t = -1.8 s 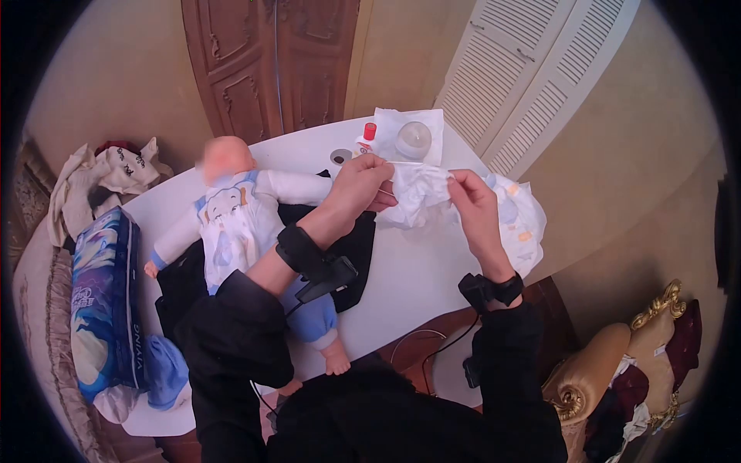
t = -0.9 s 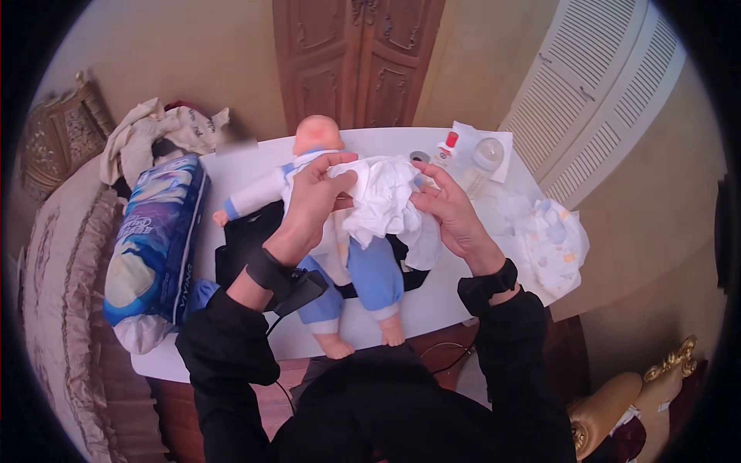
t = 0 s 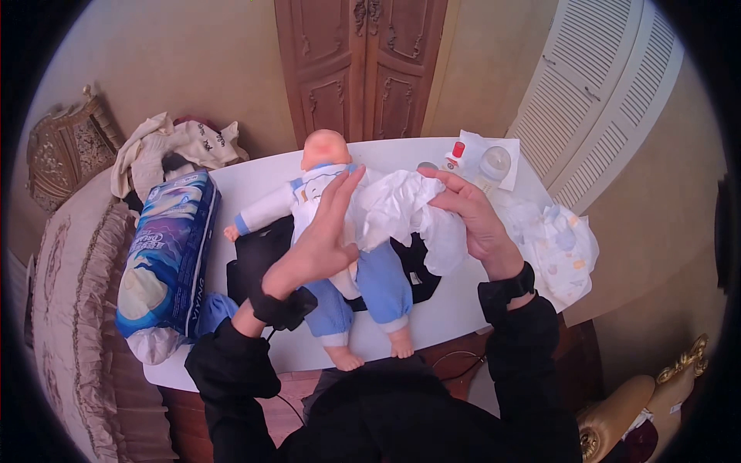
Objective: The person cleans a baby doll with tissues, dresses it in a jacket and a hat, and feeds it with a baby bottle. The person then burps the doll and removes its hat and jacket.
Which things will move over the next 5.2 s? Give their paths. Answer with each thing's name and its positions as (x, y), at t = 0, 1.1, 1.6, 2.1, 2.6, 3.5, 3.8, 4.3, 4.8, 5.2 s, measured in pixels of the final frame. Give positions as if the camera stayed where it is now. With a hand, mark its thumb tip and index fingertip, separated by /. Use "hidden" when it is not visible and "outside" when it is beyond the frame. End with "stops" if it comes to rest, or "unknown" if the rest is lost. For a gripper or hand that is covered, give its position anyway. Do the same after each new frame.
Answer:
white tissue: (396, 206) (396, 205) (406, 233) (409, 231) (406, 232) (407, 231) (406, 230) (418, 237) (367, 223) (354, 216)
white tissue: (445, 241) (427, 241) (500, 209) (498, 220) (494, 225) (520, 211) stops
left hand: (350, 245)/(362, 172) (418, 223)/(412, 214) (400, 224)/(406, 214) (401, 223)/(406, 216) (397, 224)/(404, 217) (401, 225)/(406, 217) (400, 221)/(408, 215) (391, 230)/(401, 215) (354, 217)/(357, 203) (338, 194)/(329, 174)
right hand: (435, 200)/(418, 174) (429, 194)/(432, 176) (529, 191)/(529, 184) (515, 225)/(513, 211) (513, 226)/(504, 212) (495, 236)/(493, 232) (503, 220)/(505, 219) (459, 201)/(424, 187) (383, 210)/(371, 195) (380, 205)/(367, 202)

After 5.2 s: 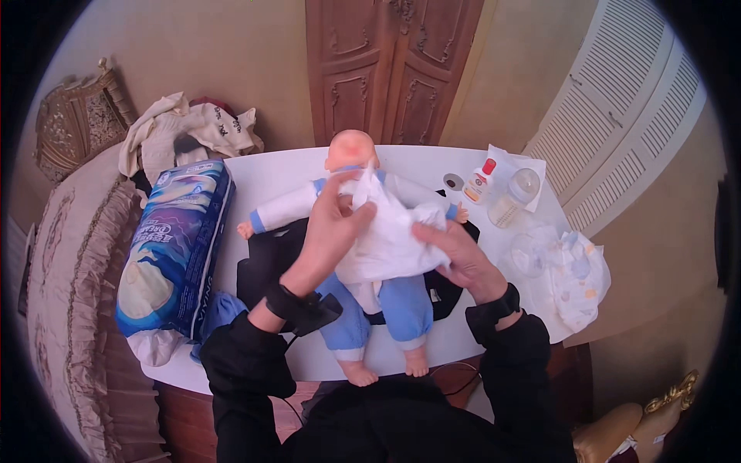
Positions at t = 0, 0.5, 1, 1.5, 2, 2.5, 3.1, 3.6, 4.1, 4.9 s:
white tissue: (388, 231) (411, 156) (374, 135) (362, 139) (362, 138) (371, 134) (367, 142) (346, 172) (319, 138) (342, 136)
left hand: (374, 208)/(363, 183) (383, 200)/(389, 184) (359, 188)/(344, 144) (356, 185)/(334, 148) (356, 185)/(335, 147) (356, 185)/(337, 147) (345, 162)/(329, 134) (330, 156)/(340, 149) (318, 144)/(321, 134) (333, 145)/(344, 137)
right hand: (418, 224)/(401, 217) (414, 138)/(409, 136) (380, 142)/(371, 136) (366, 152)/(358, 138) (369, 148)/(361, 139) (379, 141)/(370, 133) (372, 141)/(364, 138) (352, 148)/(336, 153) (387, 160)/(382, 156) (383, 168)/(380, 166)

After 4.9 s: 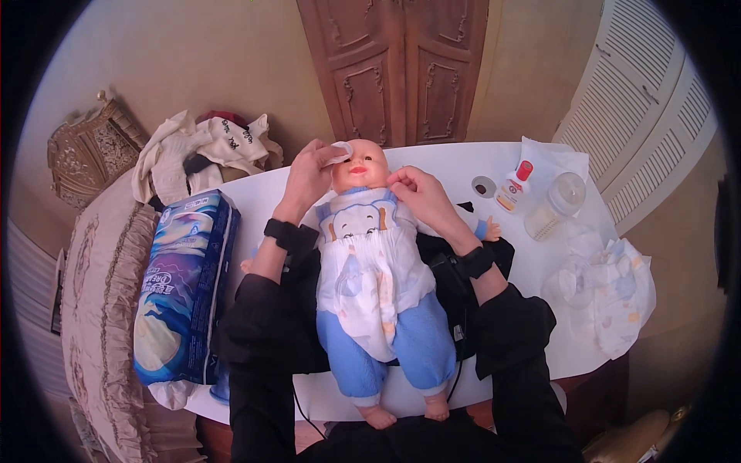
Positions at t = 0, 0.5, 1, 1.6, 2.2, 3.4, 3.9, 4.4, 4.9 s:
white tissue: (340, 152) (327, 153) (344, 160) (353, 160) (363, 175) (372, 192) (368, 234) (390, 123) (384, 157)
left hand: (332, 164)/(343, 153) (320, 168)/(331, 156) (334, 172)/(348, 159) (339, 173)/(355, 161) (345, 203)/(372, 188) (341, 228)/(374, 202) (360, 220)/(350, 179) (347, 205)/(344, 177) (350, 212)/(340, 181)

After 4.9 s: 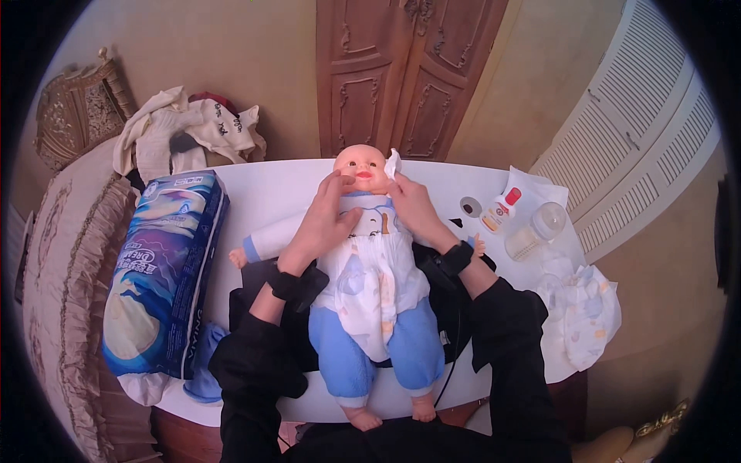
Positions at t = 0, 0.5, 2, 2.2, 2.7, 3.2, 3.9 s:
white tissue: (393, 166) (354, 127) (362, 165) (335, 164) (346, 187) (316, 155) (325, 169)
left hand: (357, 212)/(351, 181) (356, 213)/(347, 180) (344, 188)/(345, 167) (334, 190)/(337, 178) (329, 218)/(356, 201) (318, 178)/(329, 166) (324, 168)/(333, 179)
right hand: (390, 181)/(388, 169) (372, 151)/(370, 152) (398, 180)/(389, 179) (395, 186)/(386, 184) (394, 193)/(387, 190) (393, 197)/(388, 192) (390, 197)/(388, 196)

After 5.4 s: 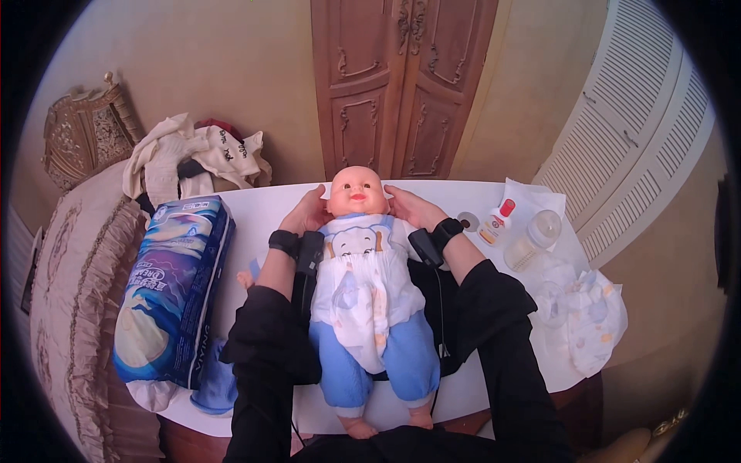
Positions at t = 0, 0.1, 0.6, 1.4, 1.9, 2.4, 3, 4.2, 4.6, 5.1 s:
white tissue: hidden hidden (339, 156) (373, 186) (393, 204) (393, 191) (390, 182) (342, 186) (362, 216) (334, 219)
left hand: (321, 184)/(340, 205) (320, 185)/(341, 203) (319, 181)/(346, 195) (315, 174)/(341, 187) (318, 176)/(343, 188) (320, 179)/(346, 192) (327, 186)/(349, 201) (322, 199)/(331, 187) (351, 235)/(360, 228) (324, 220)/(332, 220)
right hand: (381, 185)/(368, 202) (382, 183)/(368, 201) (356, 158)/(349, 161) (377, 163)/(356, 188) (385, 190)/(376, 195) (405, 178)/(397, 186) (402, 168)/(395, 173) (371, 236)/(372, 220) (377, 244)/(380, 231) (376, 245)/(379, 231)

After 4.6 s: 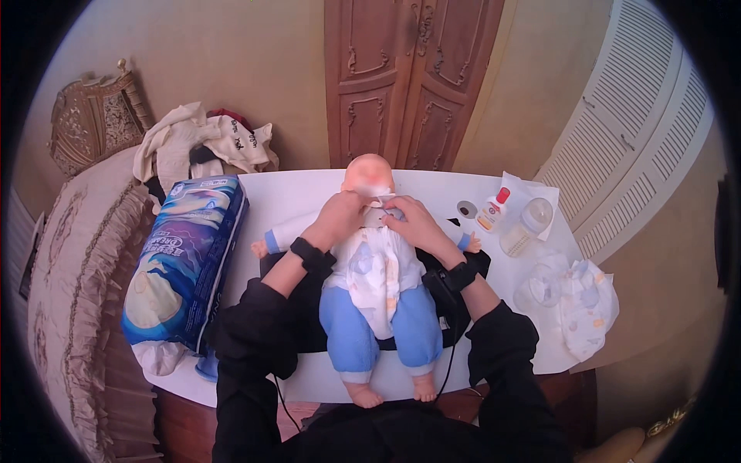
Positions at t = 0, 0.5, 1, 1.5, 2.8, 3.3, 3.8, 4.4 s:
white tissue: (373, 194) (346, 200) (337, 197) (386, 211) (339, 260) (362, 241) (408, 228) (417, 254)
left hand: (362, 210)/(371, 205) (336, 200)/(343, 201) (326, 202)/(324, 207) (360, 217)/(373, 209) (318, 226)/(326, 219) (352, 247)/(345, 226) stops
right hand: (386, 219)/(388, 209) (385, 221)/(388, 209) (383, 222)/(387, 209) (386, 219)/(388, 202) (351, 263)/(335, 266) (389, 251)/(370, 240) (412, 234)/(399, 216) (423, 257)/(414, 241)

